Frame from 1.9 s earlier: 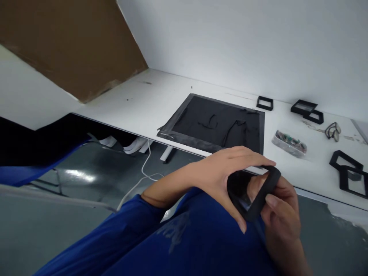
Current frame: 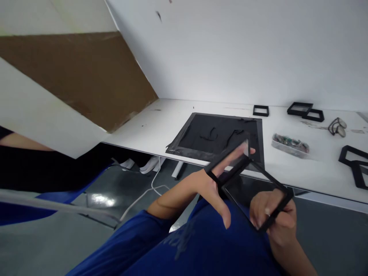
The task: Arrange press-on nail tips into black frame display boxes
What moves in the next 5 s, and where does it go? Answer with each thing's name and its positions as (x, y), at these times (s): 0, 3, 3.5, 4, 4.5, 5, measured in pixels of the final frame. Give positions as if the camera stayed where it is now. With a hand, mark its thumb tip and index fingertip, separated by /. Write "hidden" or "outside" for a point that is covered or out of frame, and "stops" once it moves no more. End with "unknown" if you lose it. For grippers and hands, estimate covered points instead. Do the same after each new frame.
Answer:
black hinged frame display box: (247, 182) (292, 240) (299, 238) (291, 211) (253, 165) (242, 126)
left hand: (219, 241)/(248, 150) outside/(315, 216) outside/(323, 205) (259, 260)/(301, 171) (248, 166)/(264, 141) (243, 119)/(242, 114)

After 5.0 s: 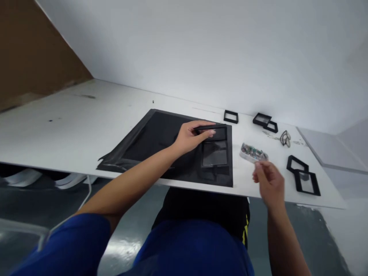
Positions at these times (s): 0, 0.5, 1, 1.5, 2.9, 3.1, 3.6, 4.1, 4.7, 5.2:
black hinged frame display box: (214, 146) (195, 135) (199, 138) (200, 135) stops
green press-on nail tip: hidden hidden hidden hidden hidden (245, 151) (250, 146) (260, 139) (217, 161) (217, 155)
left hand: (215, 132)/(214, 125) (199, 125)/(195, 125) (196, 131)/(198, 129) (190, 129)/(193, 120) (201, 135)/(204, 133) (204, 136)/(207, 135) (205, 140)/(209, 140) (207, 143)/(211, 143) (212, 154)/(218, 148) (212, 160)/(216, 153)
right hand: (257, 164)/(255, 164) (254, 149)/(257, 147) (255, 150)/(258, 149) (247, 154)/(248, 156) (244, 153)/(245, 154) (246, 153)/(247, 152) (250, 151)/(253, 150) (261, 143)/(258, 146) (220, 163)/(225, 170) (221, 157)/(220, 161)

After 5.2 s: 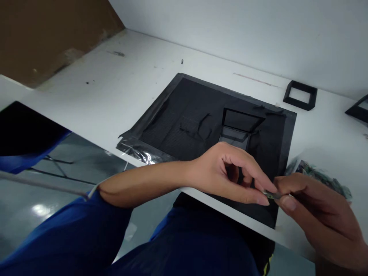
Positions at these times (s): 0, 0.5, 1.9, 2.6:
green press-on nail tip: (271, 195) (273, 187) (258, 159) (233, 137)
left hand: (261, 214)/(274, 200) (265, 204)/(267, 192) (254, 169)/(247, 164) (234, 138)/(230, 141)
right hand: (279, 201)/(275, 206) (291, 188)/(288, 195) (362, 221)/(349, 207) (355, 211)/(352, 210)

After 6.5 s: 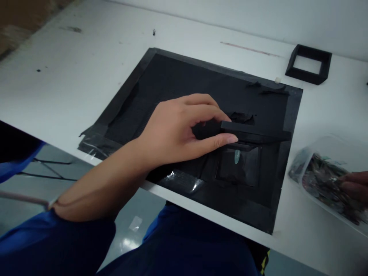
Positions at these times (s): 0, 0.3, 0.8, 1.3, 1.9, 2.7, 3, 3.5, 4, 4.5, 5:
black hinged frame display box: (244, 152) (243, 152) (239, 156) (233, 158) (234, 156) (243, 150) stops
grayish press-on nail tip: hidden hidden hidden (266, 178) (245, 158) (246, 158) (245, 158) (243, 158) (237, 157) stops
left hand: (237, 140)/(227, 127) (235, 132)/(221, 130) (240, 134)/(223, 133) (243, 144)/(225, 139) (239, 147)/(230, 135) (241, 160)/(239, 122) (237, 158)/(237, 122) (234, 156)/(237, 125) stops

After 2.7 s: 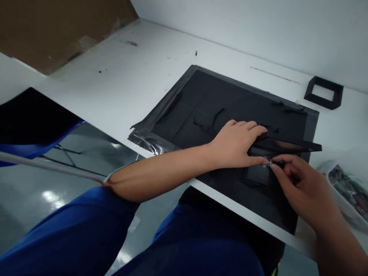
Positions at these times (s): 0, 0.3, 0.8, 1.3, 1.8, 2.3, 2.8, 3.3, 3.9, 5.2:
left hand: (269, 163)/(266, 132) (265, 161)/(265, 131) (262, 159)/(264, 134) (261, 159)/(262, 135) (262, 159)/(262, 135) (261, 159)/(261, 135) (262, 159)/(261, 136) (263, 159)/(261, 136) stops
right hand: (273, 167)/(274, 164) (274, 167)/(273, 165) (272, 168)/(272, 163) (270, 169)/(267, 160) (268, 169)/(267, 160) (268, 169)/(266, 160) (268, 168)/(267, 160) (268, 169)/(267, 160) (269, 169)/(268, 159) (271, 168)/(271, 159)

